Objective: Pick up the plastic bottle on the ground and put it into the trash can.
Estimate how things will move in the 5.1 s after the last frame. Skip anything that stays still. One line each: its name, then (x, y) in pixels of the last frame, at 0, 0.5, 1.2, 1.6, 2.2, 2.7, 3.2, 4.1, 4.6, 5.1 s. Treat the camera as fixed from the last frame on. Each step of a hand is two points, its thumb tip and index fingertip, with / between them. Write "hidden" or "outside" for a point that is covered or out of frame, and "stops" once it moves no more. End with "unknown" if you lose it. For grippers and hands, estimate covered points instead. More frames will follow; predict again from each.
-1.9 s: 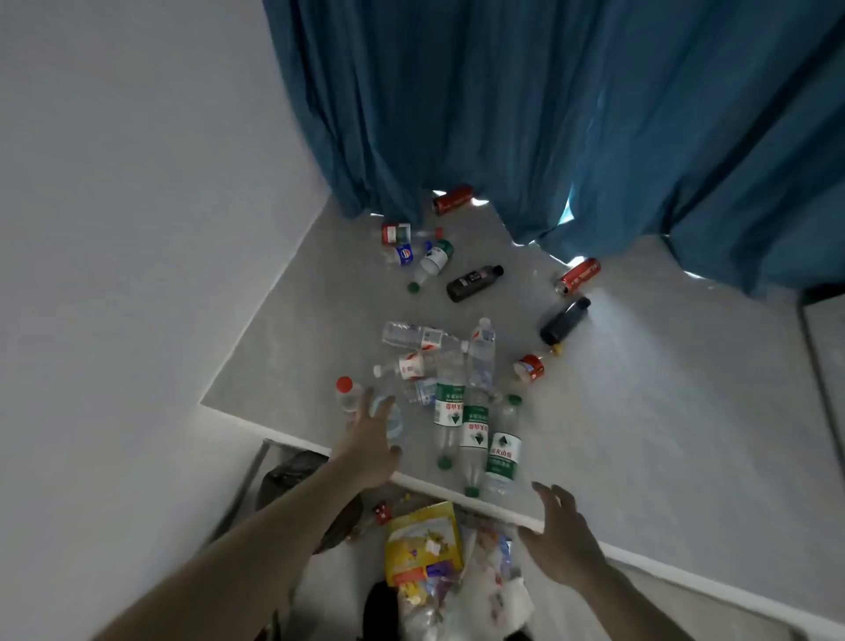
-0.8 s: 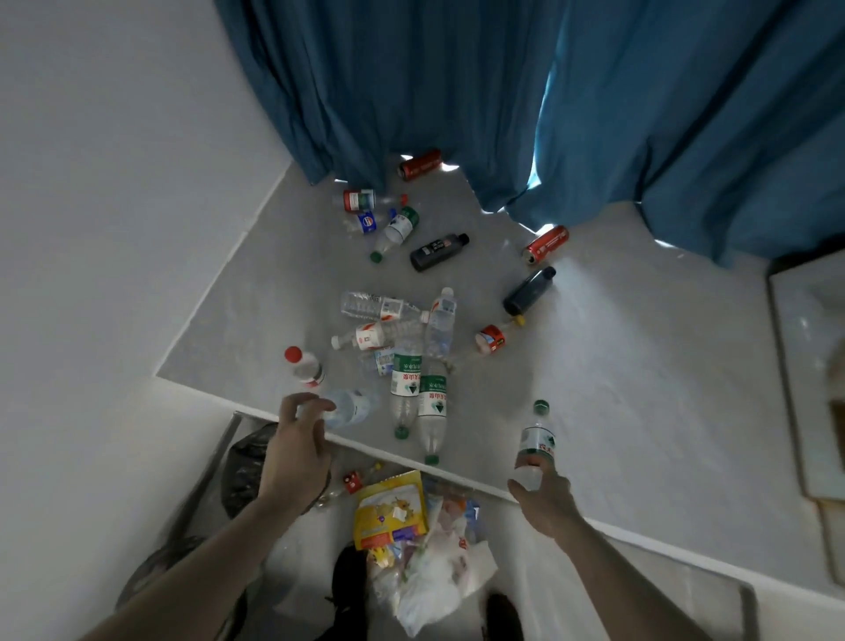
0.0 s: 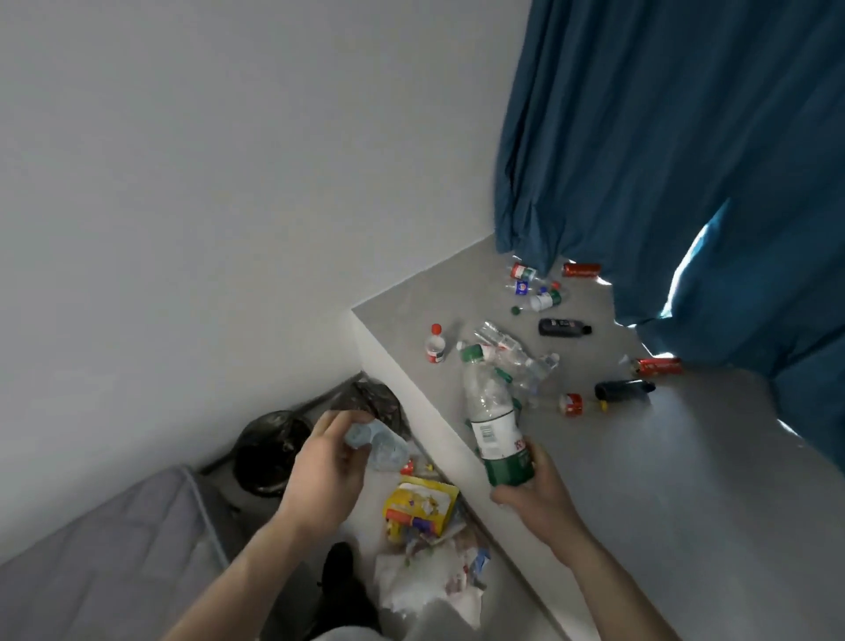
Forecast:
clear pale-blue plastic bottle: (379, 444) (188, 447) (126, 439) (116, 428) (140, 378) (219, 405) (254, 423) (253, 422) (257, 428) (257, 432)
green-capped water bottle with green and white label: (496, 426) (304, 382) (262, 364) (243, 360) (219, 328) (256, 378) (276, 414) (284, 433) (275, 429) (274, 430)
left hand: (361, 447)/(374, 424) (180, 451)/(188, 425) (120, 439)/(123, 417) (108, 429)/(111, 409) (139, 378)/(147, 366) (216, 407)/(221, 399) (250, 427)/(259, 420) (250, 424)/(255, 420) (252, 428)/(260, 424) (249, 438)/(256, 425)
right hand: (488, 499)/(499, 446) (302, 401)/(308, 398) (246, 397)/(264, 361) (223, 382)/(239, 352) (208, 343)/(220, 318) (247, 384)/(261, 370) (270, 417)/(282, 404) (279, 434)/(289, 421) (273, 428)/(279, 417) (274, 438)/(279, 419)

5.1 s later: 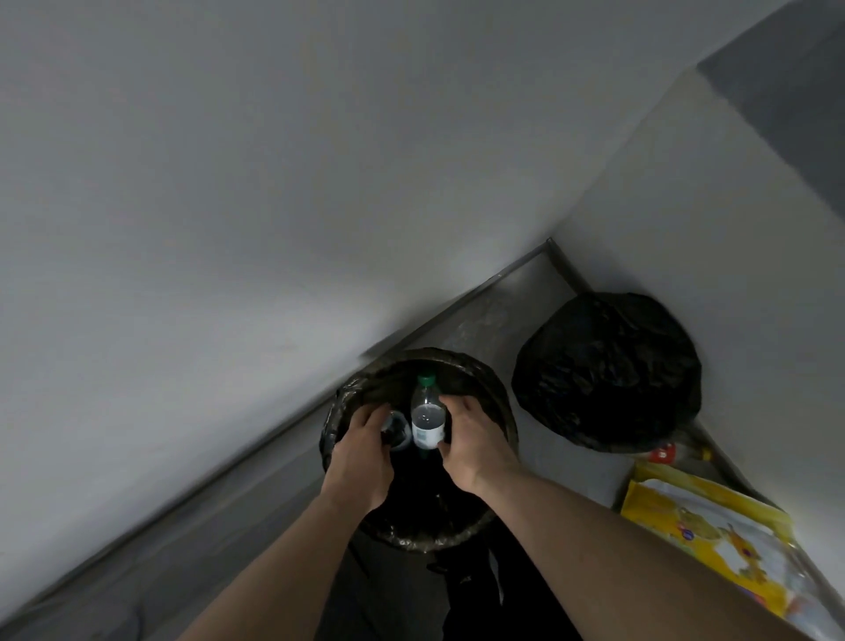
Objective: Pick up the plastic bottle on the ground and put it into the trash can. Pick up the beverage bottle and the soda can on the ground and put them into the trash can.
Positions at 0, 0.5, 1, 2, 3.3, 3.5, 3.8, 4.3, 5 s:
clear pale-blue plastic bottle: (396, 430) (395, 412) stops
left hand: (381, 445)/(385, 403) (389, 554)/(397, 459) unknown
right hand: (441, 448)/(438, 394) (535, 552)/(528, 450) unknown

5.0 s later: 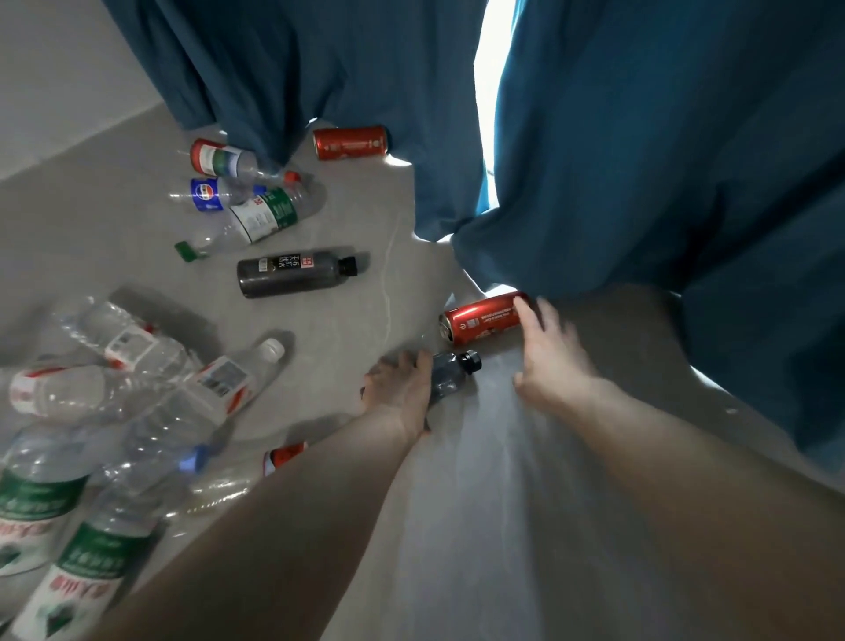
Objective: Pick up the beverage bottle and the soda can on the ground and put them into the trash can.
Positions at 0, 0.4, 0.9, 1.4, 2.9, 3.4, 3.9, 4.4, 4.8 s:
dark beverage bottle with black cap: (433, 375) (430, 376) (481, 493) outside hidden hidden hidden hidden hidden
red soda can: (485, 319) (495, 346) (560, 512) outside hidden hidden hidden hidden hidden
left hand: (422, 435)/(416, 362) (419, 433)/(417, 362) (455, 523)/(475, 470) outside unknown
right hand: (527, 375)/(521, 298) (504, 387)/(513, 344) (582, 570)/(588, 500) outside unknown

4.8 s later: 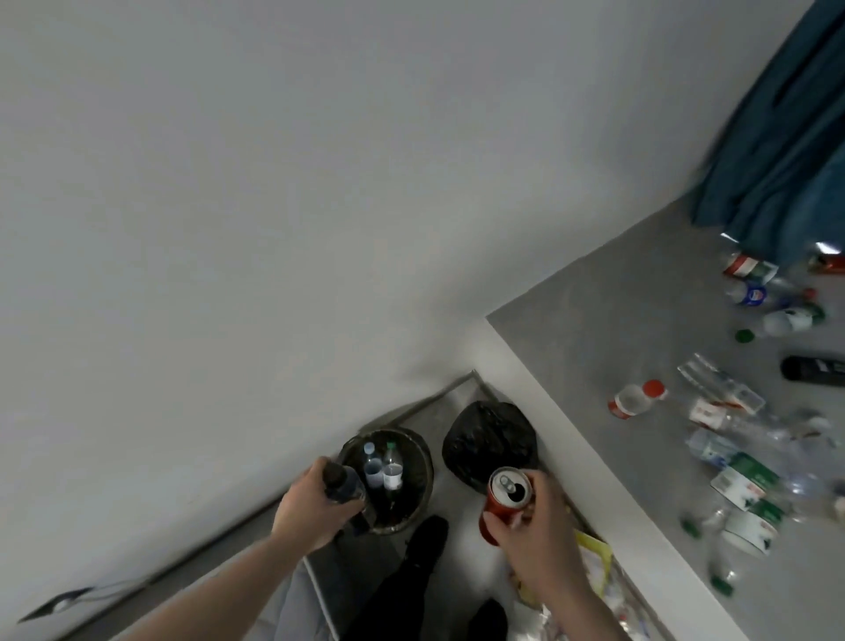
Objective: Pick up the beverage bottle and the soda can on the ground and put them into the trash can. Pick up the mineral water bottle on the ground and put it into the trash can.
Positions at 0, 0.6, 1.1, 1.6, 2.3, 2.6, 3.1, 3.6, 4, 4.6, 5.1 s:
dark beverage bottle with black cap: (347, 494) (364, 484) (361, 483) (370, 477) (373, 479) (373, 479) (373, 479) (373, 479) (373, 479) hidden hidden
red soda can: (504, 505) (448, 478) (444, 479) (416, 463) (394, 470) (387, 484) (394, 492) (383, 508) stops
left hand: (362, 506)/(337, 486) (371, 498)/(364, 478) (365, 502)/(356, 483) (364, 480)/(367, 472) (316, 514)/(315, 506) (311, 528)/(305, 531) (315, 526)/(304, 531) (312, 525)/(301, 531) (332, 514)/(335, 491) (518, 526)/(539, 502) (670, 552)/(699, 538)
right hand: (484, 523)/(507, 485) (434, 486)/(451, 469) (425, 493)/(448, 477) (400, 475)/(416, 456) (377, 488)/(390, 463) (370, 500)/(384, 474) (382, 505)/(388, 486) (368, 501)/(380, 478) (418, 519)/(431, 491) (584, 611)/(619, 582) (712, 576)/(758, 587)

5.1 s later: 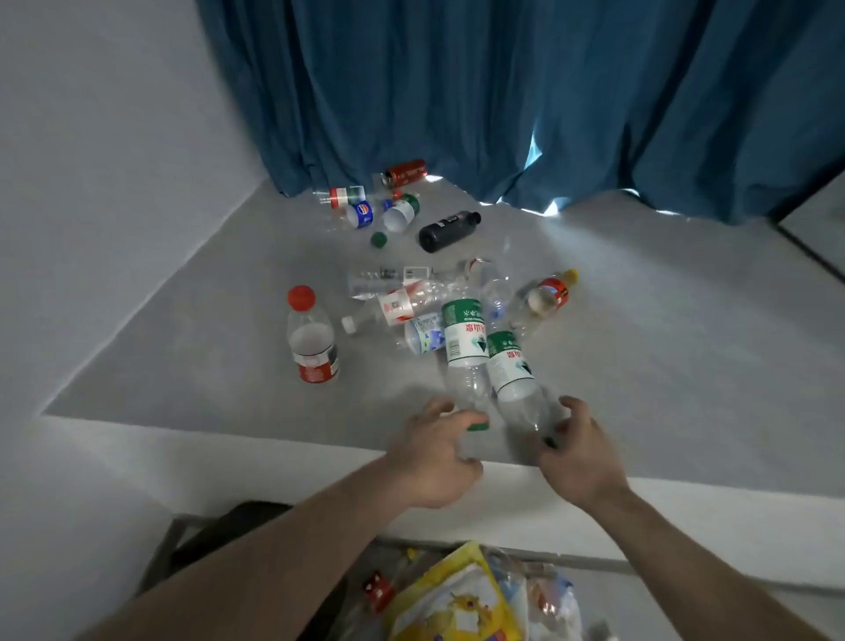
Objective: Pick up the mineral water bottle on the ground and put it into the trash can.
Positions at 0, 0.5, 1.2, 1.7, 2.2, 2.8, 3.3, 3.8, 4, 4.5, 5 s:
green-capped water bottle with green and white label: (466, 344) (486, 337) (437, 445) (251, 629) (347, 515) (477, 370) (427, 390) (330, 502) (325, 508) (312, 558) (231, 639)
green-capped water bottle with green and white label: (512, 375) (549, 372) (582, 436) (585, 394) (698, 334) (665, 336) (617, 346) (552, 367) (551, 367) (575, 410) (683, 403)
left hand: (476, 463)/(484, 416) (490, 442)/(504, 416) (424, 574)/(452, 540) outside outside/(369, 608) (462, 435)/(468, 395) (427, 536)/(435, 458) outside/(341, 598) outside/(337, 602) outside outside
right hand: (525, 442)/(558, 410) (597, 431)/(603, 420) (670, 486)/(662, 469) (676, 389)/(669, 380) (775, 303)/(769, 314) (724, 310)/(716, 316) (666, 313)/(662, 314) (592, 340)/(586, 333) (597, 336)/(594, 330) (639, 382)/(630, 370) (740, 360)/(733, 365)

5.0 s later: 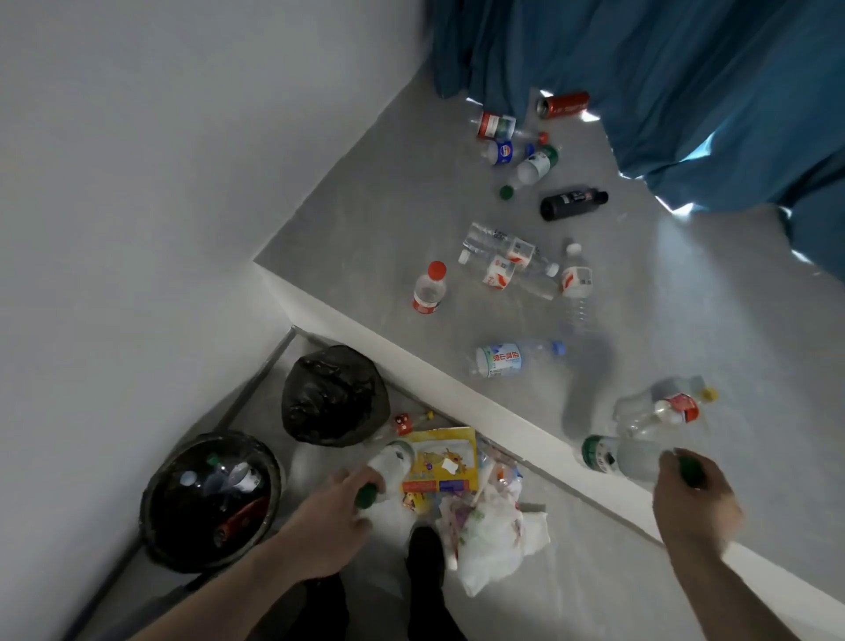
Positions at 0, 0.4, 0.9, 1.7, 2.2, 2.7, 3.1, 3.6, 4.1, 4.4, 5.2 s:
green-capped water bottle with green and white label: (388, 469) (512, 381) (542, 337) (540, 330) (532, 334) (535, 338) (541, 337) (527, 339) (527, 343) (529, 341) (467, 386)
green-capped water bottle with green and white label: (631, 459) (723, 465) (697, 412) (670, 393) (660, 398) (662, 398) (665, 400) (665, 403) (656, 401) stops
clear bottle with blue cap and light-blue label: (510, 358) (510, 358) (510, 358) (553, 307) (552, 328) (555, 330) (559, 333) (551, 343) (549, 346) (549, 346) (511, 356)
clear bottle with yellow cap and red label: (672, 411) (684, 424) (672, 386) stops
left hand: (361, 518)/(386, 489) (481, 382)/(481, 373) (530, 324)/(518, 315) (549, 329)/(542, 313) (541, 330)/(535, 315) (543, 331)/(537, 316) (548, 333)/(545, 315) (536, 334)/(526, 315) (538, 339)/(526, 317) (540, 338)/(527, 316) (482, 385)/(468, 371)
right hand: (672, 461)/(672, 459) (740, 476)/(758, 470) (713, 396)/(723, 392) (700, 381)/(708, 378) (691, 387)/(698, 385) (689, 388)/(698, 385) (691, 393)/(702, 381) (691, 397)/(701, 385) (682, 396)/(691, 387) (678, 403)/(705, 385) (516, 399)/(526, 381)

